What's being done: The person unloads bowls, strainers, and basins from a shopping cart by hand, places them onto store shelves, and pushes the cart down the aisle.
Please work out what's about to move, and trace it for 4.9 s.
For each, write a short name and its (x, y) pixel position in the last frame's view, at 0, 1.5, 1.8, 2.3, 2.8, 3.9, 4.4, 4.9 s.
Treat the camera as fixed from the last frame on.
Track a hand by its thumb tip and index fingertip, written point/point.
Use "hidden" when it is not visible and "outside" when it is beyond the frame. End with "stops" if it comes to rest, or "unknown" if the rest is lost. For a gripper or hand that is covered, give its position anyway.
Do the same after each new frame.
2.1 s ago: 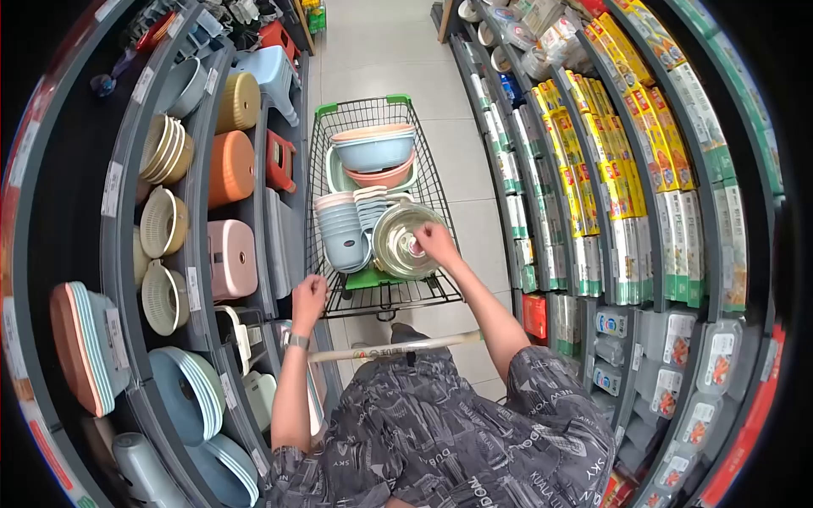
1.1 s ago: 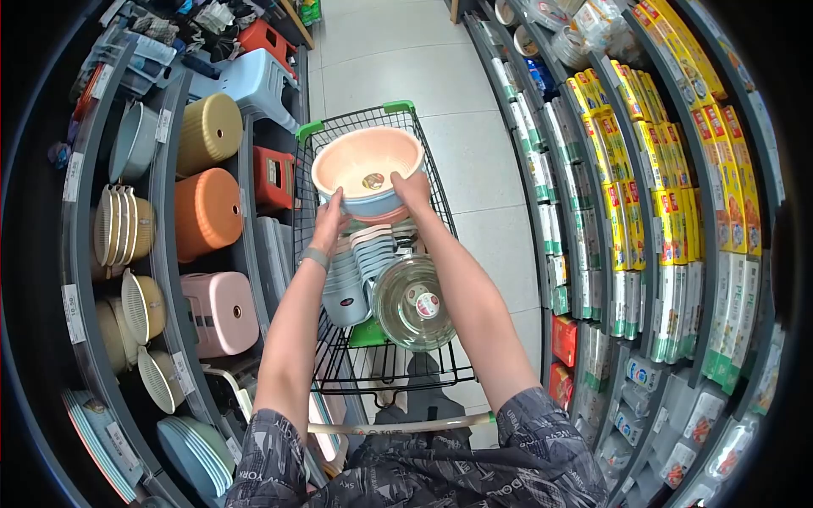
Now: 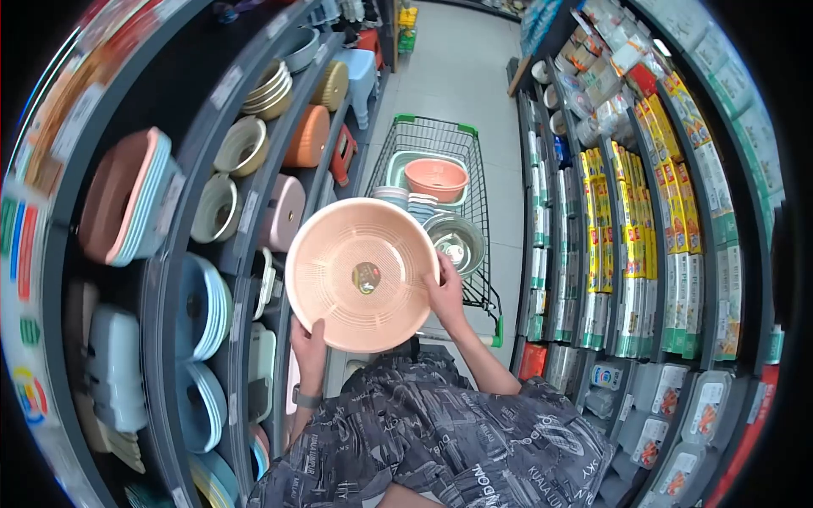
stack of peach and blue strainers: (363, 274) (213, 458) (224, 446) (225, 445) (225, 451) (210, 436) (206, 431) (205, 420)
left hand: (320, 320)/(313, 305) (238, 493)/(225, 485) (219, 476)/(219, 466) (213, 439)/(209, 436) (213, 436)/(205, 440) (221, 454)/(206, 455) (206, 455)/(207, 458) (205, 451)/(209, 450)
right hand: (423, 274)/(430, 249) (242, 427)/(230, 385) (248, 429)/(245, 410) (249, 432)/(241, 410) (242, 442)/(237, 416) (191, 419)/(190, 399) (194, 407)/(195, 386) (203, 417)/(201, 380)

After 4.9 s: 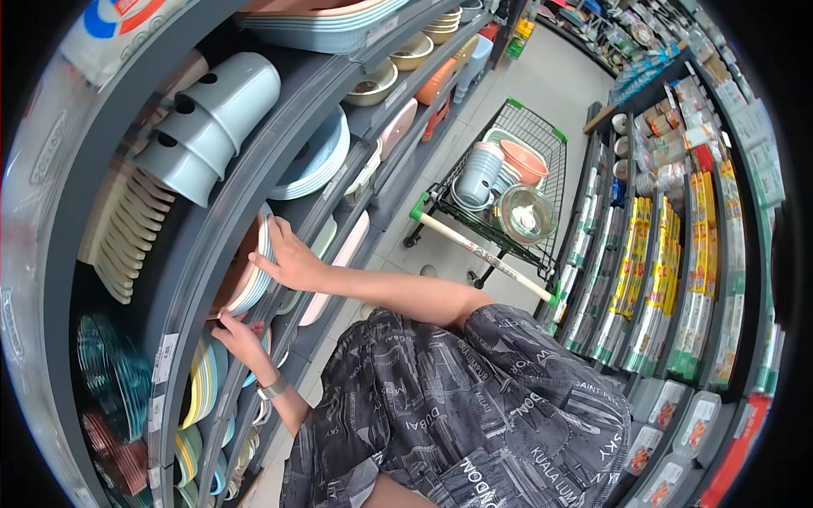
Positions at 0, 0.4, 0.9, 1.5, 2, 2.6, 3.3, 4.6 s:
wire shopping cart with green trim: (503, 190) (503, 190) (503, 190) (503, 190) (503, 190) (503, 190) (503, 190) (512, 205)
left hand: (222, 308)/(220, 314) (290, 308)/(298, 307) (390, 260)/(389, 263) (454, 222)/(449, 219) (458, 220)/(448, 201) (462, 209)/(453, 192) (467, 200)/(459, 182) (439, 242)/(437, 236)
right hand: (253, 256)/(272, 215) (368, 258)/(371, 259) (460, 254)/(453, 257) (548, 250)/(546, 253) (530, 256)/(532, 262) (535, 243)/(537, 250) (534, 229)/(540, 235) (521, 283)/(528, 287)

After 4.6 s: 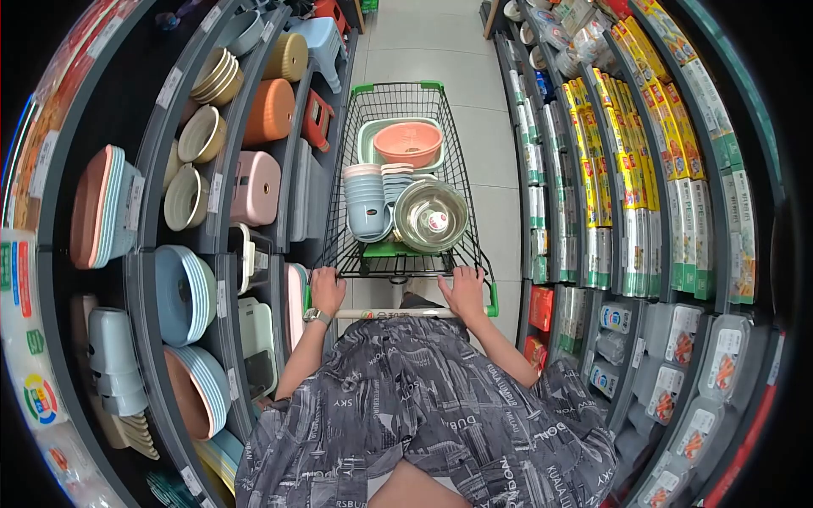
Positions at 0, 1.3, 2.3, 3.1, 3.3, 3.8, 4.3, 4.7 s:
wire shopping cart with green trim: (401, 193) (366, 268) (374, 299) stops
clear green plastic bowl: (431, 216) (431, 216) (431, 216) (421, 277) (422, 267) (298, 325) (268, 479) outside
left hand: (340, 281)/(336, 277) (313, 358)/(310, 355) (341, 404)/(337, 399) (396, 334)/(392, 336) (385, 339)/(376, 331) (290, 455)/(277, 457) outside outside
right hand: (440, 279)/(455, 275) (427, 353)/(436, 342) (424, 356)/(431, 354) (435, 326)/(443, 328) (430, 336)/(438, 334) (305, 404)/(305, 396) outside outside

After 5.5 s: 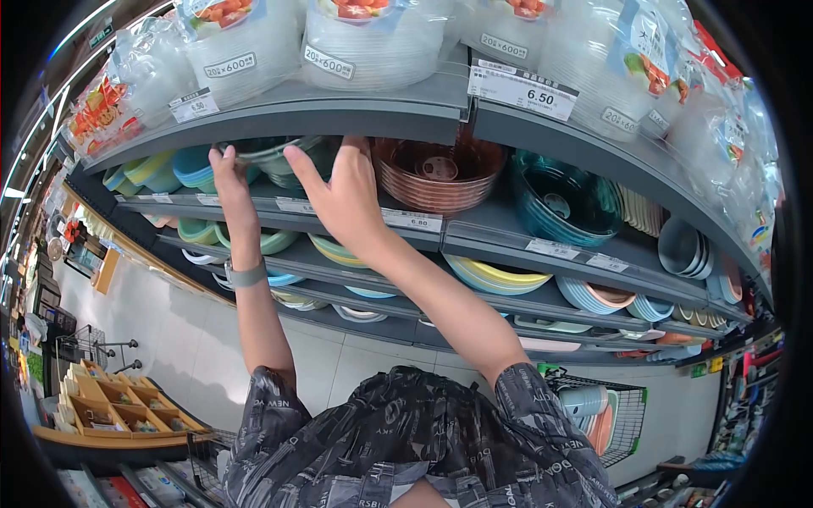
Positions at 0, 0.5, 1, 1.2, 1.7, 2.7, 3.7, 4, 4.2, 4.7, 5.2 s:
clear pink plastic bowl: (569, 454) (569, 454) (569, 454) (569, 454) (569, 454) (563, 452) (564, 451) (566, 452) (568, 456) (590, 431) (580, 349)
left hand: (221, 152)/(222, 134) (239, 143)/(249, 132) (308, 249)/(310, 240) (456, 321)/(463, 316) (552, 416)/(549, 414) (556, 438)/(561, 429) (561, 434)/(571, 429) (559, 438)/(568, 432) (562, 434)/(569, 426) (585, 416)/(585, 407) (560, 350)/(556, 337)
right hand: (293, 157)/(331, 122) (292, 147)/(319, 120) (387, 316)/(394, 305) (496, 369)/(503, 368) (577, 461)/(574, 458) (546, 464)/(548, 470) (553, 468)/(549, 474) (561, 468)/(557, 472) (566, 475)/(564, 481) (586, 460)/(588, 460) (595, 385)/(604, 378)

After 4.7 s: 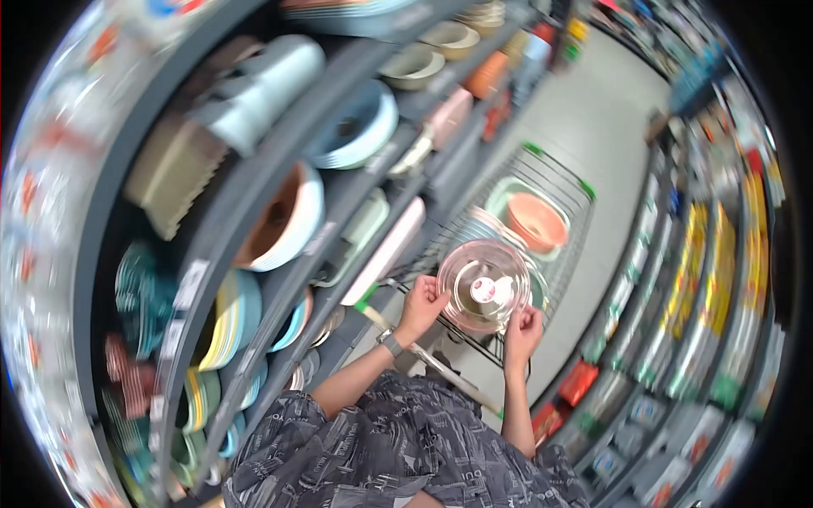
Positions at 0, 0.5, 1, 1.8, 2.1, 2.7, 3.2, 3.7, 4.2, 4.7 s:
clear pink plastic bowl: (483, 286) (316, 306) (189, 404) (119, 401) (124, 387) (125, 374) stops
clear teal plastic bowl: (533, 290) (533, 290) (533, 290) (533, 290) (533, 290) (533, 290) (533, 290) (512, 296) (505, 298) (506, 299)
left hand: (448, 292)/(439, 285) (271, 359)/(256, 356) (182, 477)/(163, 450) (121, 453)/(107, 440) (111, 425)/(100, 417) (146, 439)/(136, 433) (309, 351)/(314, 347) (465, 305)/(465, 297) (483, 294)/(480, 275) (480, 288)/(477, 274)
right hand: (515, 313)/(520, 308) (345, 327)/(348, 307) (215, 462)/(175, 394) (117, 429)/(94, 375) (106, 400)/(93, 365) (133, 419)/(127, 415) (369, 328)/(372, 324) (506, 327)/(503, 334) (507, 329)/(507, 332) (508, 334)/(500, 338)

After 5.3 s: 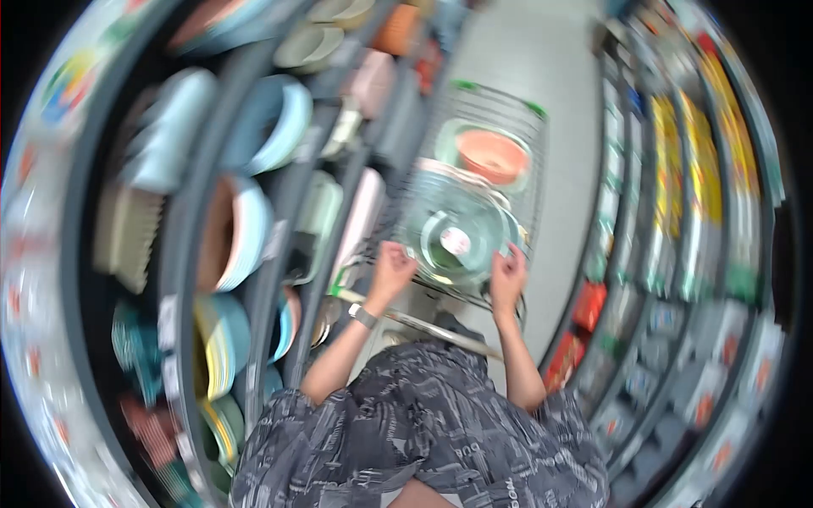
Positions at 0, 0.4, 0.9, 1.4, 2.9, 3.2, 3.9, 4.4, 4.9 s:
wire shopping cart with green trim: (464, 203) (464, 203) (464, 203) (464, 203) (464, 203) (464, 203) (471, 198) (483, 170) (495, 127)
clear teal plastic bowl: (460, 235) (377, 260) (200, 376) (144, 399) (135, 345) stops
left hand: (414, 260)/(403, 250) (335, 313)/(319, 303) (207, 463)/(174, 435) (167, 489)/(139, 471) (133, 391)/(127, 403) (178, 396)/(163, 398) (400, 284)/(390, 268) (416, 250)/(408, 229) (440, 184)/(431, 168)
right hand: (496, 255)/(507, 245) (436, 264)/(444, 248) (249, 451)/(210, 337) (169, 465)/(100, 355) (133, 377)/(131, 319) (178, 357)/(166, 325) (489, 313)/(501, 310) (500, 276)/(513, 278) (521, 209)/(531, 220)

